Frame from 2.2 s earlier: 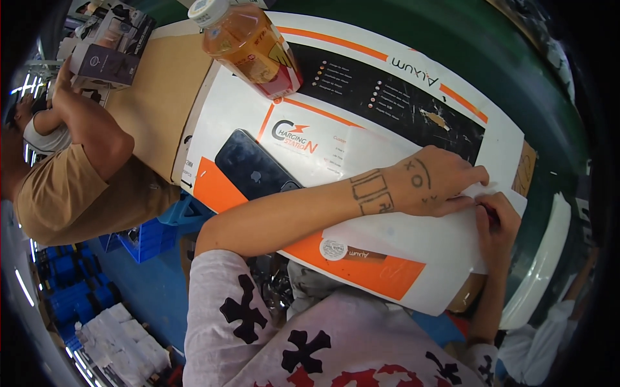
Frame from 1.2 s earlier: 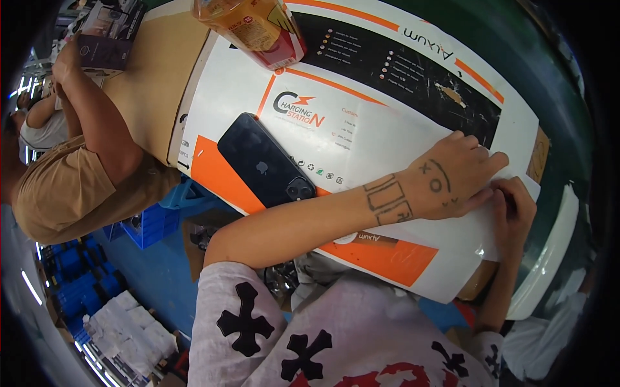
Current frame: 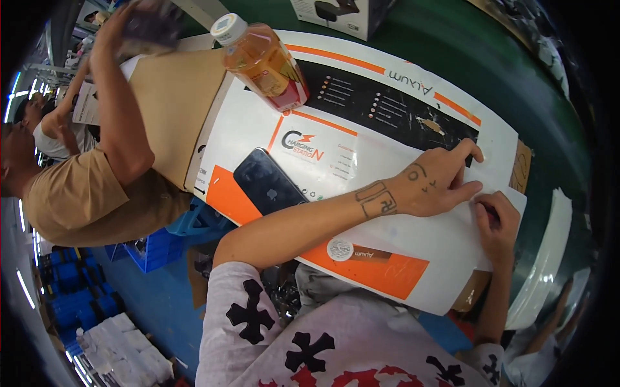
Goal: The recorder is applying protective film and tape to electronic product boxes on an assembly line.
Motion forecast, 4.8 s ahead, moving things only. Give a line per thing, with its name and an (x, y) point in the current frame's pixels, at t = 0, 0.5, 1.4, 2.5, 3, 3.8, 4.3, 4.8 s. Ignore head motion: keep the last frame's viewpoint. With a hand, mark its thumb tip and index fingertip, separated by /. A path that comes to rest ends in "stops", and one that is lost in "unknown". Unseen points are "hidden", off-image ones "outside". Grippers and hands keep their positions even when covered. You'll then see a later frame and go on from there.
pink utility knife: (492, 216) (490, 219) (496, 236) (538, 189) hidden (564, 122) hidden (564, 137)
purple and white charger box: (339, 15) (339, 15) (339, 15) (339, 15) (457, 20) (508, 55) (519, 69) (549, 91)
left hand: (474, 192)/(473, 165) (475, 161)/(473, 137) (468, 215)/(483, 179) (439, 31)/outside outside outside/(484, 14) (516, 15)/(496, 21) (536, 36)/(514, 36)
right hand: (475, 207)/(477, 203) (474, 214)/(477, 208) (468, 227)/(475, 215) (527, 164)/(529, 163) (539, 47)/(531, 25) (562, 71)/(557, 81) unknown

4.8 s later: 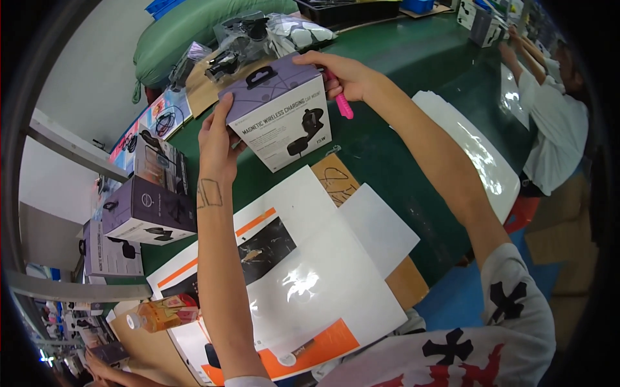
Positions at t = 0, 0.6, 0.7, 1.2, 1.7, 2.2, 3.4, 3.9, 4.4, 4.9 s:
pink utility knife: (340, 99) (388, 80) (397, 88) (405, 112) (412, 88) (388, 133) (419, 82) (437, 197) (350, 296) (342, 263)
glossy sheet of clear stickers: (334, 261) (334, 261) (334, 261) (334, 261) (334, 261) (334, 261) (334, 261) (334, 261) (343, 265) (344, 253)
purple and white charger box: (279, 111) (329, 71) (329, 71) (329, 71) (329, 71) (329, 71) (381, 70) (404, 10) stops
left hand: (228, 97)/(236, 110) (268, 96)/(235, 87) (321, 106)/(283, 75) (347, 113)/(304, 87) (322, 110)/(287, 107) (344, 181)/(339, 177) (355, 51)/(356, 75) (318, 297)/(309, 294) (332, 317)/(318, 306) (323, 318)/(292, 307)
right hand: (297, 57)/(313, 75) (356, 39)/(357, 57) (353, 67)/(345, 75) (359, 104)/(354, 108) (376, 73)/(378, 77) (396, 147)/(404, 143) (398, 42)/(402, 54) (439, 200)/(428, 194) (338, 288)/(343, 283) (339, 291)/(337, 276)

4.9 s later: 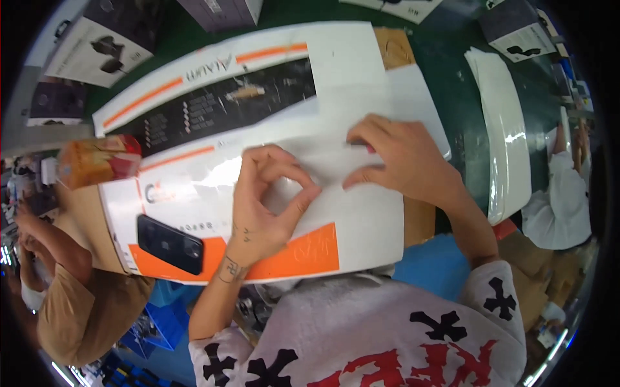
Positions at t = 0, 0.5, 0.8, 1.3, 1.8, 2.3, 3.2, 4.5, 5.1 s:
pink utility knife: (368, 147) (519, 31) (472, 26) (353, 159) (333, 164) (317, 164) outside (300, 188) (291, 200)
glossy sheet of clear stickers: (325, 145) (325, 145) (325, 145) (325, 145) (324, 159) (318, 151) (318, 151) (287, 169) (284, 172)
purple and white charger box: (397, 8) (397, 8) outside (431, 5) stops
purple and white charger box: (223, 12) (223, 12) (223, 12) (223, 12) (223, 12) (223, 12) outside (477, 25) (477, 25)

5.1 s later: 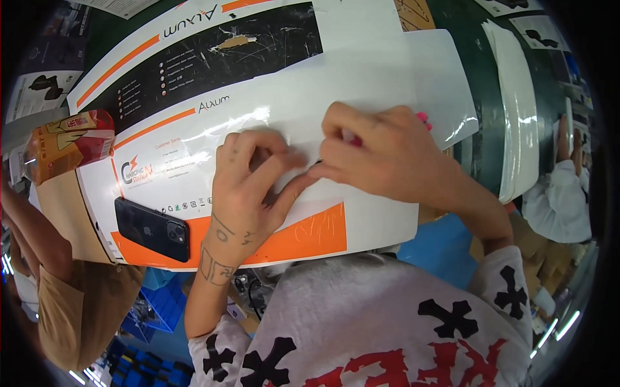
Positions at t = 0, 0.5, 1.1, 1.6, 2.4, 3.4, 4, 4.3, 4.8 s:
pink utility knife: (360, 141) (373, 147) hidden outside (323, 170) (338, 172) (434, 79) (518, 1) outside
glossy sheet of clear stickers: (334, 116) (346, 107) (346, 107) (346, 107) (298, 131) (308, 134) (308, 125) stops
purple and white charger box: (46, 82) (46, 82) (46, 82) (46, 82) (46, 82) (46, 82) (46, 82) (46, 82) outside
left hand: (307, 182)/(296, 159) (331, 186)/(291, 158) unknown
right hand: (334, 153)/(352, 150) (353, 157)/(376, 146) unknown

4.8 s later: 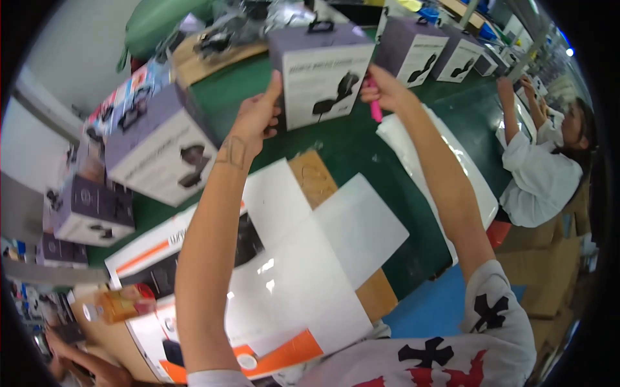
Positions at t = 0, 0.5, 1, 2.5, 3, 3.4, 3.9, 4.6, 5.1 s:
pink utility knife: (374, 102) (291, 280) (293, 262) (337, 117) (284, 269) (293, 272) (311, 273) (329, 129) (309, 119)
glossy sheet of clear stickers: (325, 252) (325, 252) (325, 250) (322, 272) (322, 272) (324, 271) (317, 280) (309, 271) (309, 271)
purple and white charger box: (322, 75) (420, 58) stops
purple and white charger box: (160, 145) (160, 145) (160, 145) (271, 104) (366, 77) stops
purple and white charger box: (92, 211) (92, 211) (92, 211) (92, 211) (92, 211) (92, 211) (92, 211) (92, 211) (224, 111)
left hand: (286, 62)/(289, 85) (234, 305)/(232, 298) (263, 309)/(256, 302) (235, 112)/(239, 134) (231, 294)/(229, 289) (265, 304)/(257, 294) (268, 306)/(250, 286) (120, 199)/(137, 208) (173, 102)/(188, 129)
right hand: (355, 57)/(354, 73) (292, 281)/(289, 279) (269, 282)/(277, 277) (304, 73)/(315, 87) (288, 267)/(281, 265) (272, 291)/(286, 286) (293, 285)/(306, 276) (291, 126)/(292, 136) (267, 68)/(286, 93)

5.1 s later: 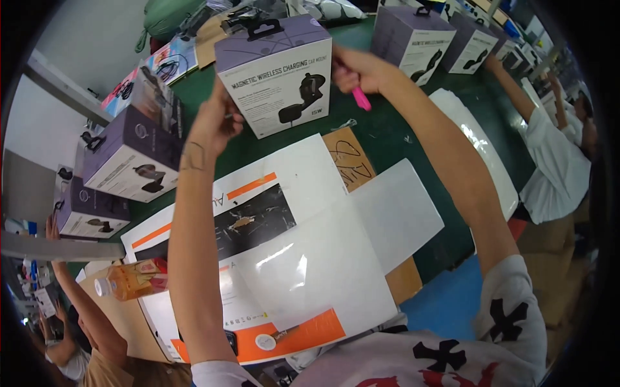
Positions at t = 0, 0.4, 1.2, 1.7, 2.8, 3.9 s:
pink utility knife: (358, 95) (370, 179) (366, 206) (358, 207) (346, 69) (317, 225)
glossy sheet of clear stickers: (344, 242) (344, 242) (338, 242) (332, 248) (325, 255) (304, 274)
purple and white charger box: (278, 77) (416, 31) stops
left hand: (224, 66)/(238, 93) (278, 230)/(274, 238) (311, 255)/(308, 246) (304, 254)/(288, 231) (109, 104)/(120, 117) (276, 296)/(265, 283)
right hand: (320, 43)/(337, 68) (348, 179)/(358, 183) (322, 222)/(333, 219) (317, 223)/(329, 218) outside/(269, 26) (289, 244)/(294, 240)

